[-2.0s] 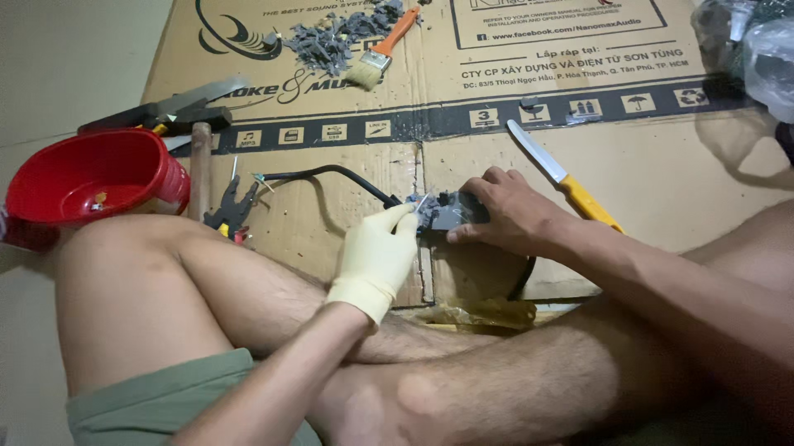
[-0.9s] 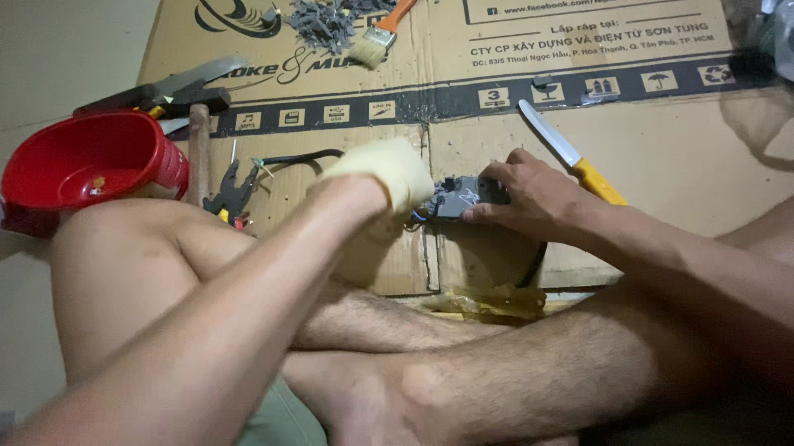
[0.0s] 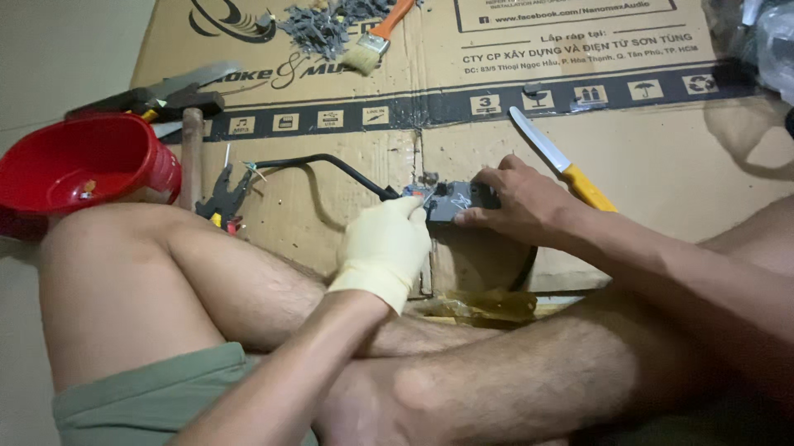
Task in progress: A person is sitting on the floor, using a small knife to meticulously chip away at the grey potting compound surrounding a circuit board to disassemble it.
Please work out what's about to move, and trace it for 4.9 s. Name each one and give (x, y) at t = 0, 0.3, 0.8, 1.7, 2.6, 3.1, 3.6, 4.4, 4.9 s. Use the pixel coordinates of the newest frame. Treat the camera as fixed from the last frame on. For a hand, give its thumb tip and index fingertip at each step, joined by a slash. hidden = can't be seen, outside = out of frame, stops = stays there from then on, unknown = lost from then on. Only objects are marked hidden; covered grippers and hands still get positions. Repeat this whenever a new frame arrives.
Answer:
small thin metal chipping knife: (424, 202) (428, 202) (433, 202) hidden hidden hidden hidden (438, 232) (423, 232)
left hand: (420, 212)/(425, 203) (422, 201)/(431, 209) (427, 218)/(434, 222) (403, 207)/(398, 207) (423, 217)/(432, 230) (437, 235)/(434, 238) (402, 233)/(392, 246) (430, 250)/(434, 242) (419, 243)/(427, 236)
right hand: (454, 219)/(478, 188) (453, 216)/(477, 188) (453, 217)/(478, 185) (452, 220)/(479, 188) (454, 216)/(478, 185) (453, 216)/(478, 187) (453, 217)/(478, 189) (460, 237)/(480, 185) (461, 235)/(480, 188)

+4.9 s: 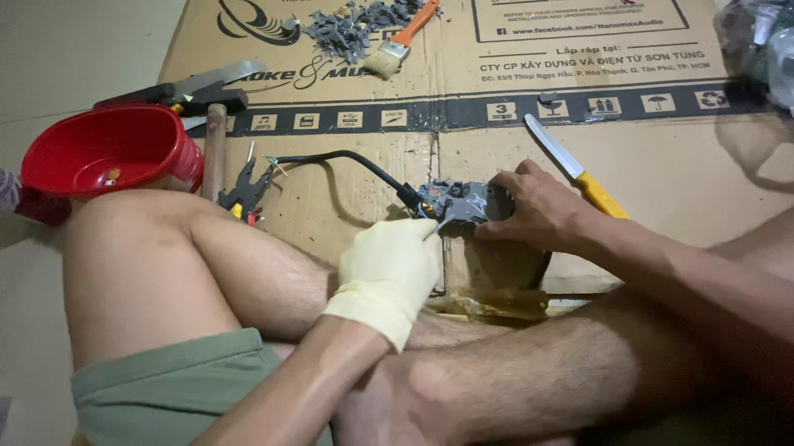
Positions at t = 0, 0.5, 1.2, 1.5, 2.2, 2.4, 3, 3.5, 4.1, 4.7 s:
left hand: (437, 235)/(444, 230) (428, 243)/(437, 240) (451, 232)/(466, 239) (442, 203)/(445, 214) (431, 228)/(436, 226) (427, 224)/(435, 225) (430, 226)/(436, 228) (431, 222)/(435, 227) (445, 230)/(452, 225) (437, 222)/(442, 213)
right hand: (475, 232)/(495, 188) (474, 237)/(494, 187) (477, 235)/(496, 186) (477, 234)/(495, 187) (461, 224)/(483, 185) (467, 238)/(488, 187) (473, 235)/(486, 185) (472, 237)/(486, 186) (476, 237)/(488, 186) (453, 223)/(457, 193)

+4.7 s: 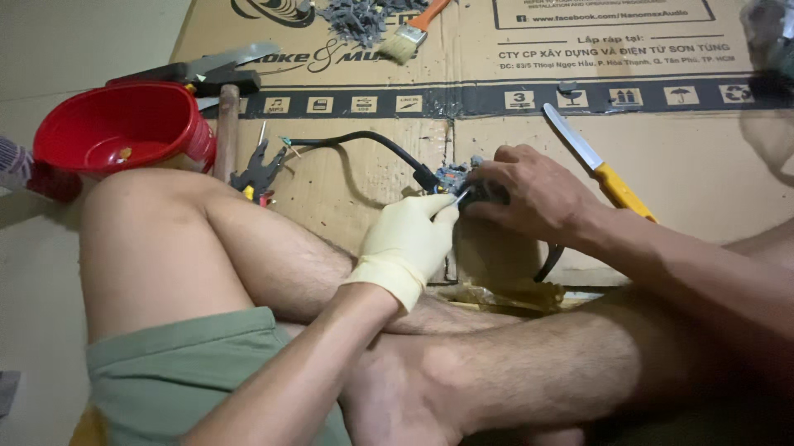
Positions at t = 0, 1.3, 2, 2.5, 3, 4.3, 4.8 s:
grey potted circuit board with black cables: (473, 186) (486, 196) (483, 192) (479, 192) (482, 158) (467, 182) (474, 190)
small thin metal chipping knife: (459, 198) hidden (469, 207) (427, 191) (406, 176) (417, 177) (425, 198)
left hand: (452, 208)/(457, 200) (460, 199)/(442, 224) (464, 214)/(463, 230) (419, 199)/(422, 209) (391, 186)/(401, 198) (409, 188)/(413, 181) (415, 207)/(416, 218)
right hand: (468, 211)/(473, 180) (490, 229)/(506, 183) (489, 229)/(515, 183) (487, 225)/(512, 174) (506, 164)/(516, 159) (491, 169)/(490, 183) (559, 101)/(550, 117)

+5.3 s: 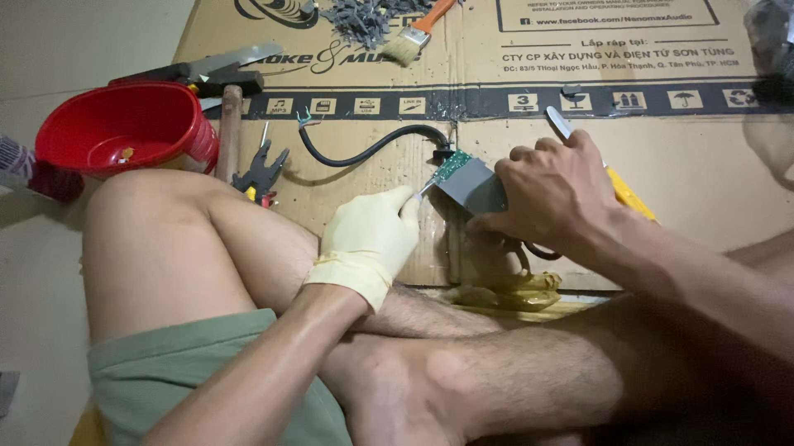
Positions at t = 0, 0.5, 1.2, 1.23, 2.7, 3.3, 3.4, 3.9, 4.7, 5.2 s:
grey potted circuit board with black cables: (475, 187) (490, 187) (491, 183) (491, 183) (475, 194) stops
left hand: (409, 201)/(407, 220) (411, 207)/(416, 204) (409, 219)/(415, 214) (408, 220)/(415, 214) (416, 210)/(439, 202) (406, 217)/(424, 210) (409, 206)/(429, 195) (408, 213)/(428, 204) stops
right hand: (471, 229)/(519, 190) (502, 172)/(516, 158) (534, 154)/(536, 150) (527, 157)/(530, 155) (459, 214)/(486, 179) stops

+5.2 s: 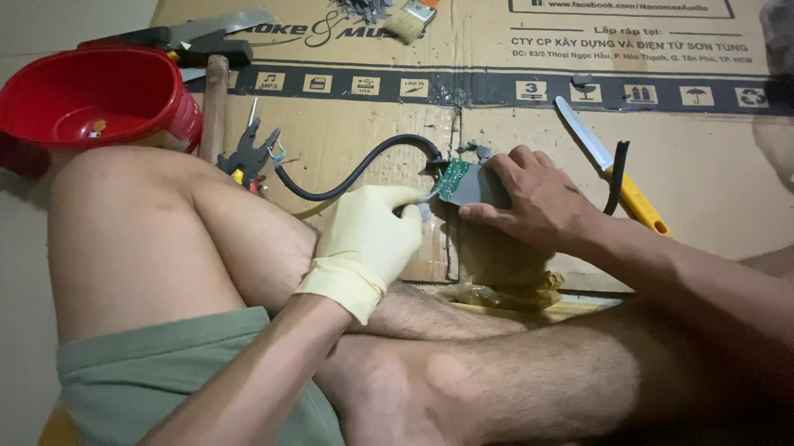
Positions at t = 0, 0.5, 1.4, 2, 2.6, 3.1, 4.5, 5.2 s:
small thin metal chipping knife: (429, 198) (429, 195) (443, 195) (438, 207) (451, 205) (455, 195) (445, 191) (448, 204)
left hand: (410, 208)/(429, 198) (414, 208)/(434, 201) (426, 219)/(442, 208) (421, 228)/(437, 218) (438, 236)/(444, 229) (442, 225)/(447, 218) (430, 196)/(445, 187) (435, 226)/(444, 225)
right hand: (460, 205)/(489, 170) (462, 204)/(488, 167) (462, 208)/(490, 168) (461, 207)/(489, 170) (479, 230)/(515, 186) (487, 227)/(511, 184) (476, 225)/(507, 180) (481, 225)/(508, 179)

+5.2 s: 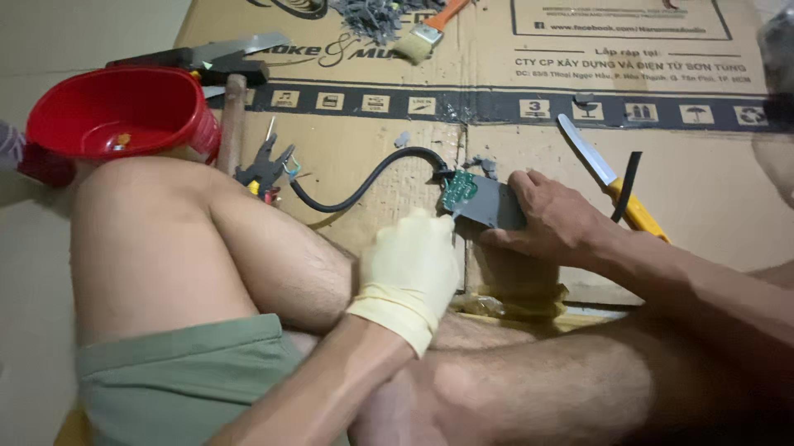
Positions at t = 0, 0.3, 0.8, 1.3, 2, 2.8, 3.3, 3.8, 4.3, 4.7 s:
small thin metal chipping knife: (454, 216) (455, 209) (455, 202) (456, 196) (451, 211) (454, 210) (455, 196) (448, 203) (445, 202) (442, 219)
left hand: (441, 236)/(450, 236) (445, 238)/(449, 235) (440, 226)/(454, 220) (451, 217)/(458, 220) (441, 225)/(456, 217) (448, 227)/(456, 226) (441, 221)/(447, 216) (445, 218)/(455, 207) (437, 219)/(448, 210) (432, 227)/(445, 218)
right hand: (486, 236)/(513, 193) (487, 232)/(512, 196) (483, 230)/(517, 197) (477, 229)/(518, 196) (478, 230)/(517, 194) (475, 232)/(519, 199) (474, 223)/(517, 204) (471, 218)/(518, 201) (471, 217)/(517, 199) (498, 233)/(518, 188)

